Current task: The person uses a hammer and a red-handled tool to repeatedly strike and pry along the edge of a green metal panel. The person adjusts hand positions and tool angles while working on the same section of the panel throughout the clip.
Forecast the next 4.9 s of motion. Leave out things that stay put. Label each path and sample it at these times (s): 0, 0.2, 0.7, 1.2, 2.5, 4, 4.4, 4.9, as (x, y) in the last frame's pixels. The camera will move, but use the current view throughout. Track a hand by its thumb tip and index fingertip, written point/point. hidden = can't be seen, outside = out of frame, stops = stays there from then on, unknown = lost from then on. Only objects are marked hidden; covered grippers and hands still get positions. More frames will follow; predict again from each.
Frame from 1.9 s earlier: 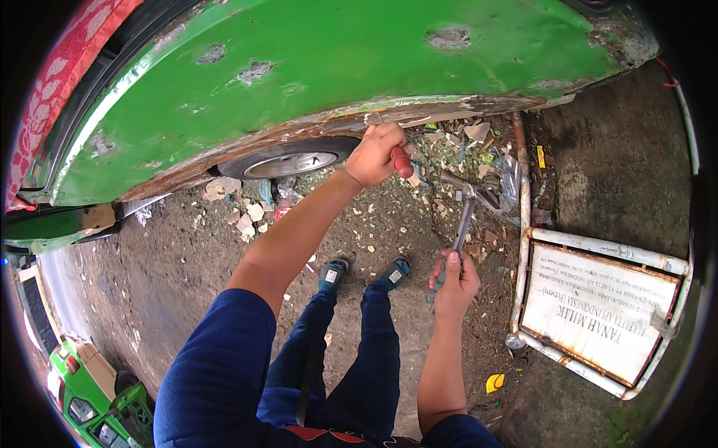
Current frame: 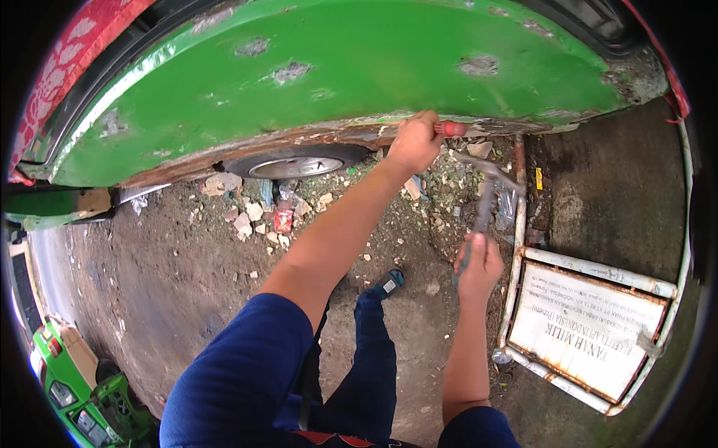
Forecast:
metal hammer with gray-green grip: (482, 215) (526, 216) (514, 202) (484, 194) (499, 237) (484, 251) stops
red-handled screwdriver: (440, 129) (444, 128) (444, 125) (445, 130) (416, 164) (357, 151) (348, 139) (344, 132)
left hand: (441, 129)/(437, 126) (441, 131)/(437, 126) (443, 131)/(438, 127) (443, 134)/(439, 127) (422, 164)/(420, 155) (382, 142)/(372, 150) (375, 130)/(368, 140) (369, 124)/(365, 135)
right hand: (486, 222)/(473, 228) (516, 227)/(497, 229) (504, 211)/(488, 219) (487, 205)/(474, 215) (495, 247)/(478, 252) (479, 264)/(463, 271) stops

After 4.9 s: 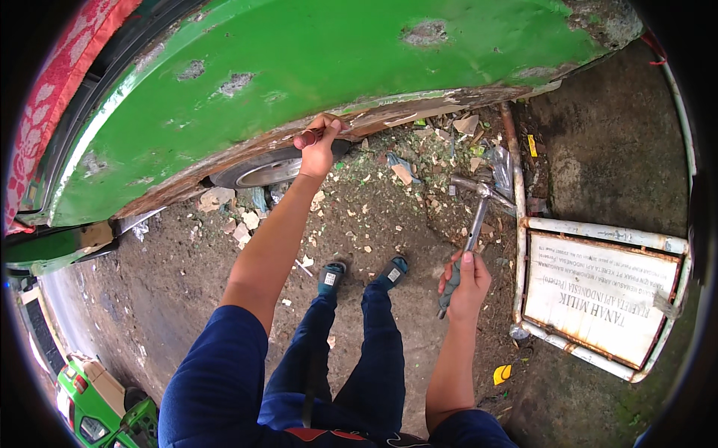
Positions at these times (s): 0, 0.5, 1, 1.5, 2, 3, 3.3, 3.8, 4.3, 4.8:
metal hammer with gray-green grip: (473, 237) (467, 235) (373, 138) (346, 152) (361, 163) (382, 138) (381, 137) (410, 133) (394, 153) (458, 197)
red-handled screwdriver: (314, 134) (310, 125) (328, 123) (325, 122) (340, 112) (347, 113) (345, 111) (349, 107) (334, 126) (311, 144)
left hand: (338, 122)/(336, 133) (333, 112)/(333, 125) (349, 113)/(350, 125) (346, 111)/(349, 124) (363, 107)/(358, 119) (362, 115)/(363, 120) (364, 108)/(365, 113) (364, 109)/(364, 113) (353, 129)/(349, 134) (331, 135)/(333, 146)
right hand: (468, 252)/(453, 261) (461, 249)/(448, 255) (387, 190)/(387, 146) (381, 192)/(353, 157) (387, 205)/(371, 168) (412, 180)/(401, 140) (413, 173)/(402, 134) (421, 179)/(419, 141) (419, 186)/(416, 154) (457, 228)/(463, 200)

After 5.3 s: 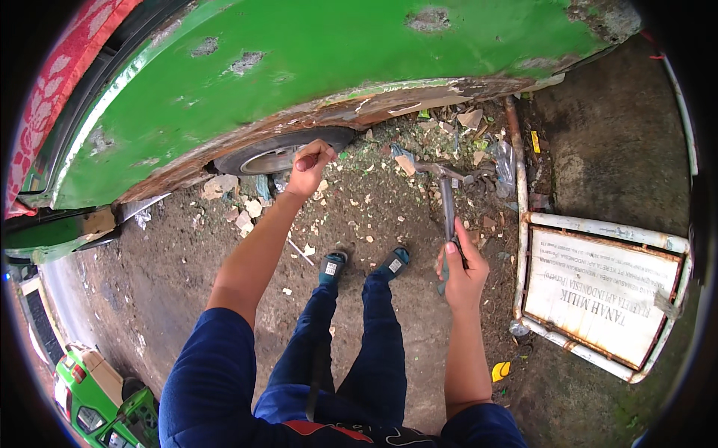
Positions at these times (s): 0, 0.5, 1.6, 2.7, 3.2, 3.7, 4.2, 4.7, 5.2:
metal hammer with gray-green grip: (449, 218) (446, 242) (435, 242) (509, 244) (522, 231) (536, 226) (568, 205) (555, 163) (528, 141)
red-handled screwdriver: (311, 159) (330, 175) (314, 161) (434, 158) (455, 129) (455, 122) (452, 117) stops
left hand: (330, 151)/(329, 161) (352, 172)/(329, 170) (332, 147)/(318, 150) (450, 153)/(436, 149) (471, 126)/(459, 123) (465, 126)/(454, 119) (458, 119)/(459, 113) stops
right hand: (448, 245)/(455, 219) (443, 269)/(452, 245) (431, 268)/(438, 246) (505, 265)/(507, 248) (519, 252)/(521, 236) (535, 247)/(533, 231) (572, 234)/(567, 218) (560, 182)/(559, 153) (537, 174)/(535, 141)

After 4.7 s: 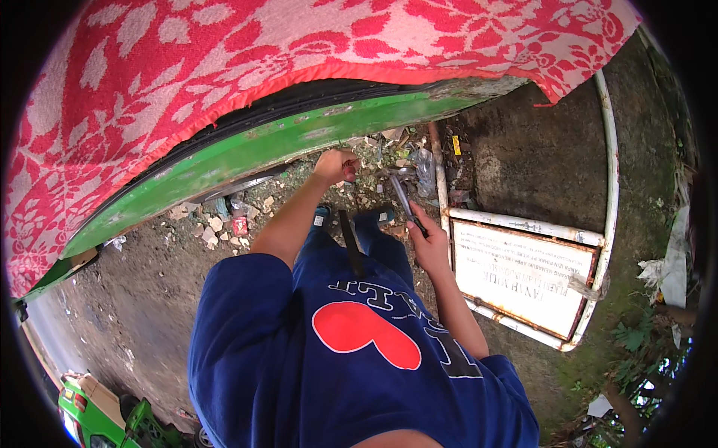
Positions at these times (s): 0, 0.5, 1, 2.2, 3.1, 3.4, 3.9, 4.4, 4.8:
metal hammer with gray-green grip: (407, 209) (388, 196) (381, 193) (408, 208) (401, 208) (375, 189) (397, 187) (411, 192) (412, 198)
red-handled screwdriver: (348, 169) (349, 165) (348, 152) (342, 175) (345, 162) (345, 156) (346, 146) (343, 169) (345, 168)
left hand: (353, 168)/(349, 167) (356, 167)/(354, 162) (349, 153)/(356, 152) (357, 171)/(350, 167) (354, 157)/(350, 159) (356, 153)/(351, 153) (348, 147)/(349, 148) (351, 168)/(345, 168) (353, 166)/(349, 164)
right hand: (409, 222)/(412, 201) (394, 217)/(393, 196) (390, 212)/(391, 192) (411, 227)/(415, 207) (406, 225)/(408, 205) (389, 212)/(387, 193) (395, 205)/(397, 185) (413, 214)/(417, 193) (415, 218)/(419, 197)

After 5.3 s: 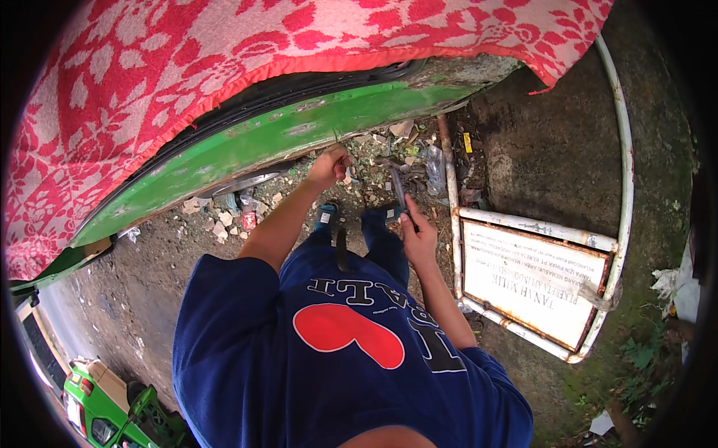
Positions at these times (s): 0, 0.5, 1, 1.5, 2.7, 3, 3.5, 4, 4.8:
metal hammer with gray-green grip: (401, 197) (364, 190) (373, 195) (398, 202) (393, 205) (404, 206) (397, 206) (378, 186) (402, 202)
left hand: (349, 161)/(343, 162) (344, 156)/(344, 156) (341, 151)/(345, 148) (354, 168)/(348, 166) (353, 161)/(353, 158) (352, 169)/(354, 164) (353, 161)/(351, 160) (342, 152)/(338, 152) (344, 169)/(352, 156)
right hand: (402, 216)/(408, 195) (379, 212)/(378, 193) (381, 213)/(380, 194) (390, 228)/(397, 205) (388, 224)/(394, 206) (397, 223)/(404, 212) (392, 227)/(400, 214) (383, 207)/(384, 187) (402, 221)/(407, 201)

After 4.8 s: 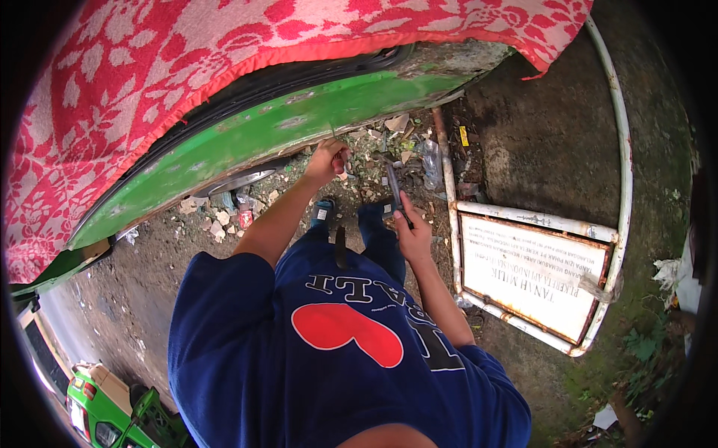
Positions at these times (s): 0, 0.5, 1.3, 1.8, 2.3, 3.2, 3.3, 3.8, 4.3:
metal hammer with gray-green grip: (396, 194) (393, 195) (375, 187) (386, 193) (378, 192) (377, 190) (374, 189) (369, 189) (355, 184)
left hand: (338, 163)/(345, 150) (344, 154)/(345, 148) (336, 153)/(339, 152) (344, 154)/(342, 151) stops
right hand: (396, 213)/(402, 193) (392, 218)/(398, 198) (382, 207)/(383, 186) (389, 214)/(392, 194) (384, 217)/(386, 195) (383, 214)/(384, 192) (381, 213)/(383, 191) (377, 212)/(378, 190) (368, 208)/(365, 187)

